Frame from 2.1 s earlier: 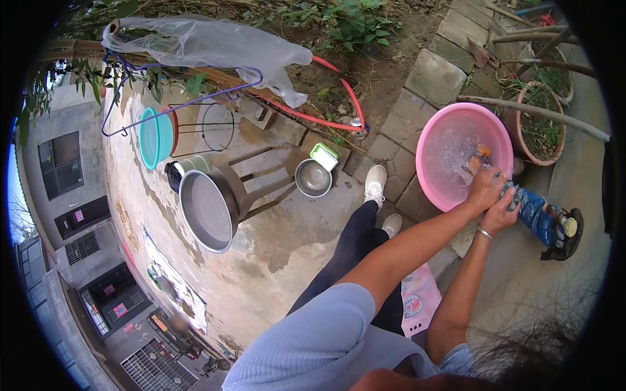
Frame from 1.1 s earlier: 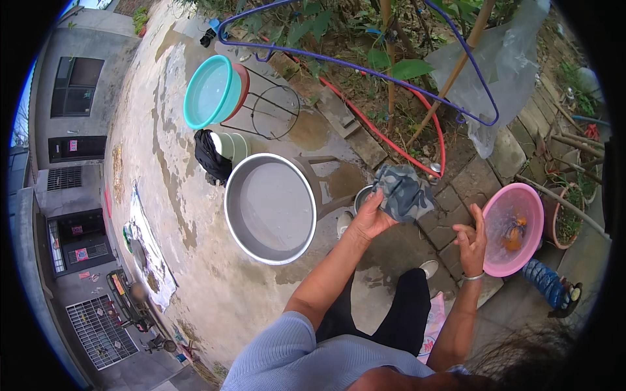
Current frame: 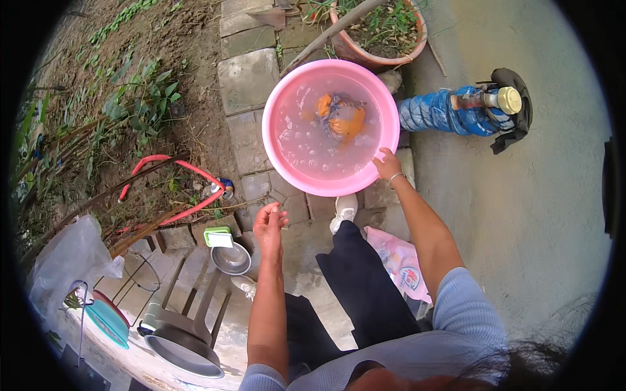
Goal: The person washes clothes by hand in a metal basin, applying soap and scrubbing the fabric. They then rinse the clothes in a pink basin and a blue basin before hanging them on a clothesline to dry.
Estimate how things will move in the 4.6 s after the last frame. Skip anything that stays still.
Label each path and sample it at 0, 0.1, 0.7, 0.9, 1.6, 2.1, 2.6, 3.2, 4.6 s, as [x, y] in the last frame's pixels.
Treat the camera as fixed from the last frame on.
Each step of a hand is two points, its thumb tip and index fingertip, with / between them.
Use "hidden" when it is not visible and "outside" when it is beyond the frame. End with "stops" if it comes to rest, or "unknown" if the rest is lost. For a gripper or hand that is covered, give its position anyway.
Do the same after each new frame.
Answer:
orange and grey cloth: [341, 117] [341, 117] [341, 117] [343, 134] [337, 124] [346, 73] [332, 99] [330, 123] [326, 125]
left hand: [271, 208]/[273, 205] [304, 174]/[301, 171] [321, 144]/[306, 143] [325, 133]/[313, 133] [309, 127]/[319, 128] [269, 101]/[280, 102] [260, 124]/[270, 122] [313, 119]/[305, 122] [307, 155]/[307, 150]
right hand: [367, 159]/[376, 148] [350, 144]/[356, 121] [343, 147]/[348, 138] [341, 131]/[351, 125] [331, 123]/[335, 122] [380, 117]/[378, 110] [331, 159]/[328, 144] [321, 122]/[327, 112] [338, 154]/[339, 151]

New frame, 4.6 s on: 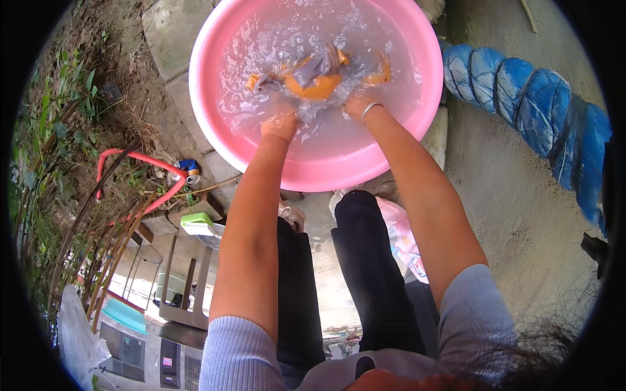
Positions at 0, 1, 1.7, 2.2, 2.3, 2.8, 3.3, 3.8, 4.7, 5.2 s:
orange and grey cloth: [313, 76] hidden [293, 103] [281, 102] [288, 115] [312, 104] [309, 104] [321, 86] [346, 184] [316, 149]

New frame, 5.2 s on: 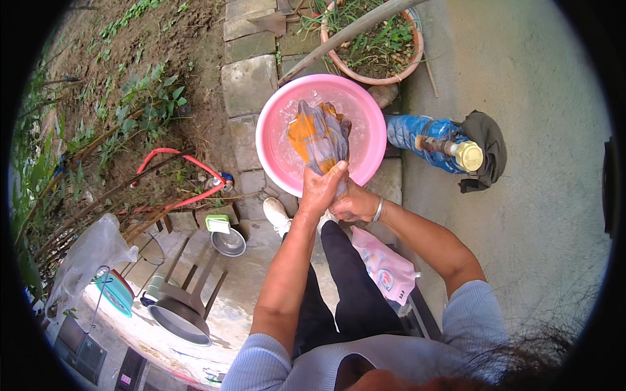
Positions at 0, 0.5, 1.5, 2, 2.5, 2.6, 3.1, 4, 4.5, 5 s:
orange and grey cloth: [320, 140] [341, 157] [316, 158] [357, 228] [363, 205] [353, 201] [285, 321] outside [177, 384] [142, 368]
left hand: [344, 161]/[342, 165] [325, 173]/[341, 169] [344, 181]/[324, 167] [331, 220]/[372, 229] [380, 210]/[362, 194] [364, 204]/[348, 192] [295, 324]/[273, 303] [208, 377]/[208, 375] [177, 369]/[176, 366] [148, 357]/[149, 355]
right hand: [332, 208]/[329, 199] [362, 164]/[321, 158] [316, 160]/[324, 140] [402, 166]/[350, 136] [362, 171]/[364, 168] [348, 169]/[349, 167] [313, 310]/[323, 282] [337, 325]/[338, 326] [232, 348]/[232, 345] [135, 321]/[129, 316]

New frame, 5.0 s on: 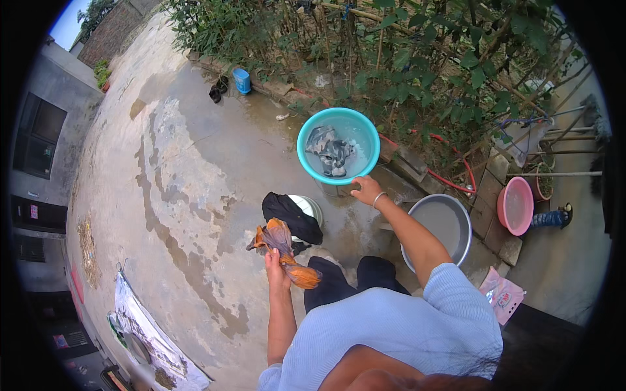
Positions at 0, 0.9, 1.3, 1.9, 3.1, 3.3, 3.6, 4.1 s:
orange and grey cloth: [282, 249] [317, 163] [317, 158] [326, 155] stops
camouflage sock: [330, 150] [334, 142] [338, 130] [340, 148] [332, 142] [327, 141] [323, 138] [333, 142]
left hand: [274, 249]/[277, 249] [325, 167]/[324, 169] [332, 168]/[330, 169] [329, 142]/[323, 152] [323, 149]/[316, 146] [318, 145]/[323, 147] [316, 142]/[326, 141] [332, 153]/[323, 142]
right hand: [353, 194]/[353, 182] [339, 145]/[343, 145] [342, 131]/[344, 131] [346, 156]/[352, 147] [343, 154]/[348, 145] [326, 148]/[332, 147] [312, 149]/[319, 149] [336, 151]/[332, 138]

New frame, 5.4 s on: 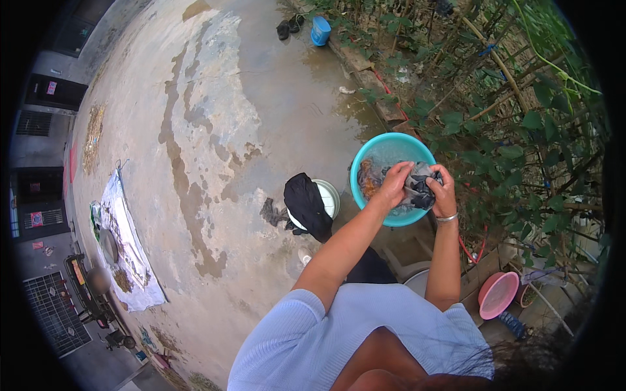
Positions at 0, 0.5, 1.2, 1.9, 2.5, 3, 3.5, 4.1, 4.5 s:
camouflage sock: [421, 188] [444, 185] [437, 175] [447, 171] [218, 170] [123, 179] [120, 97] [138, 25] outside
left hand: [409, 163]/[414, 164] [440, 173]/[440, 178] [433, 158]/[429, 163] [445, 161]/[438, 159] [200, 169]/[216, 160] [117, 174]/[120, 165] [123, 88]/[128, 85] [141, 19]/[143, 18] outside
right hand: [428, 180]/[430, 173] [453, 177]/[446, 168] [452, 169]/[439, 157] [448, 160]/[433, 153] [223, 151]/[226, 143] [132, 161]/[130, 151] [134, 79]/[135, 76] [152, 16]/[155, 13] outside

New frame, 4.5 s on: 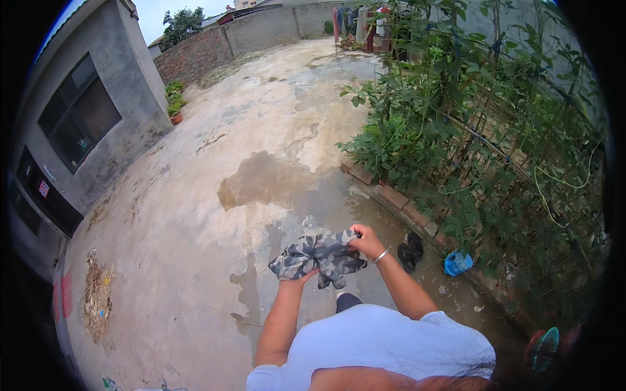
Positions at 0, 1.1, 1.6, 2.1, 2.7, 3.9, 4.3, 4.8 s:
camouflage sock: [308, 258] [257, 146] [274, 84] [299, 61] [331, 47] [359, 31] [371, 37] [395, 43]
camouflage sock: [340, 254] [293, 120] [304, 103] [297, 67] [331, 46] [363, 43] [377, 35] hidden
left hand: [301, 245]/[313, 236] [253, 138]/[255, 138] [268, 80]/[269, 79] [290, 60]/[290, 59] [328, 47]/[330, 47] [355, 21]/[355, 22] [364, 37]/[365, 38] [390, 15]/[390, 15]
right hand: [344, 241]/[343, 236] [307, 114]/[308, 109] [300, 96]/[302, 95] [307, 63]/[308, 63] [332, 44]/[333, 43] [373, 40]/[368, 40] [378, 34]/[379, 34] [397, 42]/[397, 42]

